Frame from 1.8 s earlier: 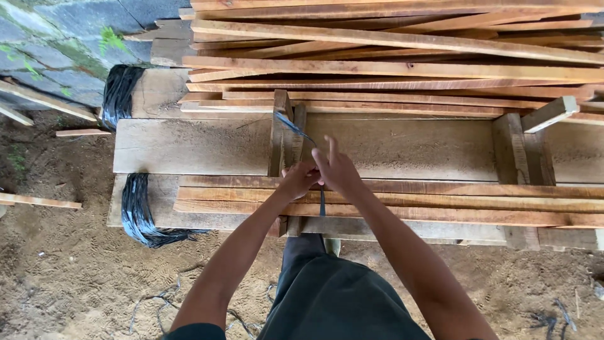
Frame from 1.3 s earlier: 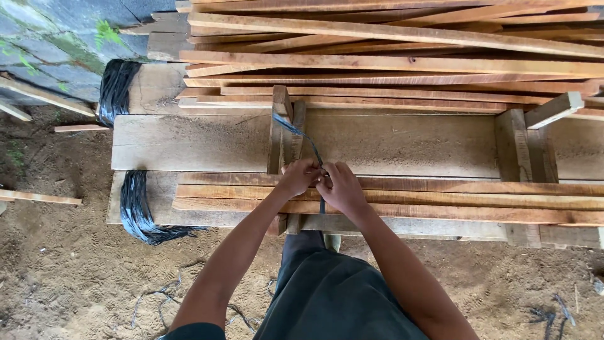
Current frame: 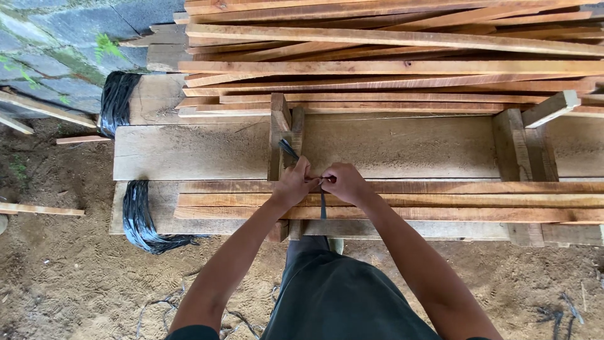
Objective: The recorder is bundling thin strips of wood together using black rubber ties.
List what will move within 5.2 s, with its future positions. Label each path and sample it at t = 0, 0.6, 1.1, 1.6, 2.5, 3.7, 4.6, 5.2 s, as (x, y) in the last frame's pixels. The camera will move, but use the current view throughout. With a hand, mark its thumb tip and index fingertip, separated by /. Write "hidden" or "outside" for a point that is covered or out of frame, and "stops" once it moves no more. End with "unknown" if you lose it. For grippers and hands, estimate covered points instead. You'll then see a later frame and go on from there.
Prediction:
left hand: (319, 178)/(308, 173) (317, 171)/(307, 171) (315, 172)/(306, 168) (314, 179)/(315, 177) (317, 181)/(313, 177) (316, 184)/(308, 189) (327, 181)/(312, 188) (320, 188)/(316, 191)
right hand: (323, 182)/(326, 182) (322, 174)/(324, 178) (326, 175)/(332, 174) (322, 172)/(327, 175) (321, 168)/(327, 166) (321, 163)/(321, 165) (315, 143)/(311, 147) (310, 150)/(311, 155)

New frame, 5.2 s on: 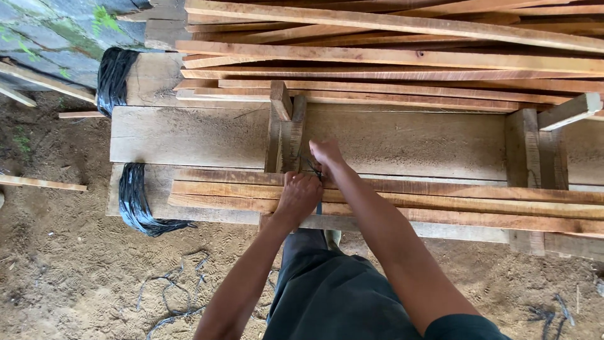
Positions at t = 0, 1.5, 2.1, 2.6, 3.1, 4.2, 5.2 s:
bundle of thin wood strips: (404, 199) (405, 203) (400, 202) (387, 202) (378, 193) (390, 201) (390, 201)
black rubber tie: (319, 176) (313, 195) stops
left hand: (322, 187)/(318, 189) (269, 166)/(262, 180) (269, 175)/(267, 178) (237, 198)/(233, 172) (234, 208)/(228, 179) (150, 182)/(147, 184) (194, 239)/(195, 228)
right hand: (314, 146)/(315, 151) (335, 176)/(356, 190) (345, 175)/(356, 179) (316, 179)/(345, 171) (287, 180)/(306, 180) (290, 184)/(298, 185) (181, 261)/(185, 259)

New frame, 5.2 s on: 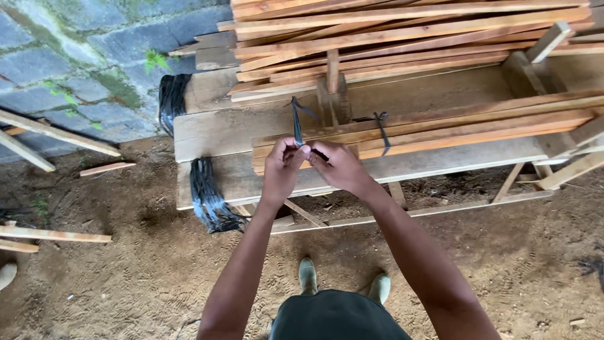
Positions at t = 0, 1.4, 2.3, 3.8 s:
black rubber tie: (298, 132) (446, 104) (468, 70) (472, 99)
left hand: (309, 147)/(304, 144) (355, 98)/(357, 96) (438, 71)/(438, 69) (489, 146)/(469, 109)
right hand: (307, 158)/(307, 160) (550, 120)/(543, 115) (488, 73)/(489, 76) (490, 98)/(490, 98)

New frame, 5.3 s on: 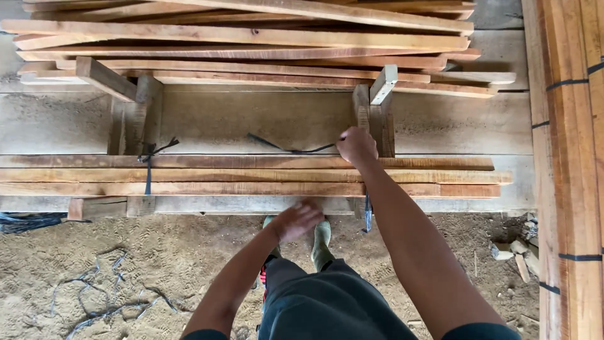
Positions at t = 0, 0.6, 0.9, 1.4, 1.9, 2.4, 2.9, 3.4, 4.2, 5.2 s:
black rubber tie: (330, 145) (313, 153) (358, 206) (343, 200) (340, 216) (369, 197) (345, 169) (344, 164) (337, 167) (341, 161)
left hand: (317, 220)/(324, 215) (336, 200)/(336, 194) (336, 206)/(344, 195) (340, 214)/(348, 211) (326, 227)/(339, 214) (338, 219)/(340, 212) (339, 163)/(339, 165) (345, 152)/(342, 156) (345, 156)/(341, 156) (342, 152)/(345, 166)
right hand: (340, 143)/(340, 141) (345, 142)/(350, 142) (343, 135)/(347, 136) (345, 156)/(348, 161) (356, 224)/(349, 219) (370, 185)/(360, 175) (354, 138)/(349, 134) (357, 142)/(351, 139) (348, 156)/(344, 150) (354, 154)/(350, 151)

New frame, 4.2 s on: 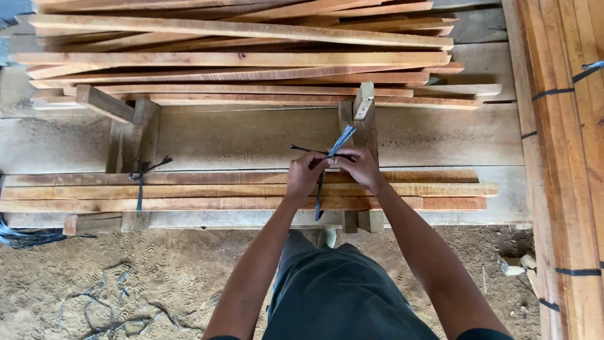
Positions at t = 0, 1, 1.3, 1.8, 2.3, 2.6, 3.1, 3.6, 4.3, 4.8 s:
black rubber tie: (323, 170) (327, 164) (327, 163) (332, 159) (328, 162) (326, 155) (329, 159) (327, 158) (330, 161) (332, 164)
right hand: (334, 159)/(330, 152) (340, 156)/(336, 154) (340, 155)/(332, 148) (341, 158)/(333, 153) (335, 131)/(335, 137) (321, 136)/(324, 132) (331, 147)/(333, 150) (325, 146)/(329, 149) (333, 133)/(334, 143) (332, 133)/(332, 140)

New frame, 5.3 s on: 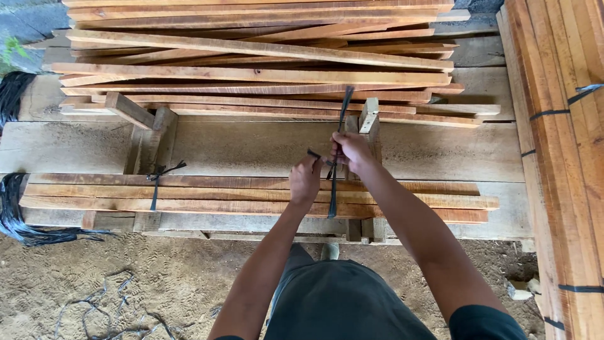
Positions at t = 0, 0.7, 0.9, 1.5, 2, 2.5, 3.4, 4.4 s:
black rubber tie: (334, 170) (334, 183) (332, 182) (330, 189) (330, 187) (327, 186) stops
left hand: (327, 158)/(323, 167) (322, 175)/(324, 195) (320, 182)/(319, 202) (320, 184)/(315, 204) (310, 185)/(318, 192) (324, 188)/(324, 187) (317, 172)/(322, 182) (310, 169)/(314, 182)
right hand: (337, 132)/(334, 140) (351, 134)/(354, 140) (342, 133)/(340, 146) (319, 153)/(323, 161) (327, 149)/(328, 159) (335, 153)/(329, 160) (342, 150)/(347, 157) (338, 148)/(343, 154)

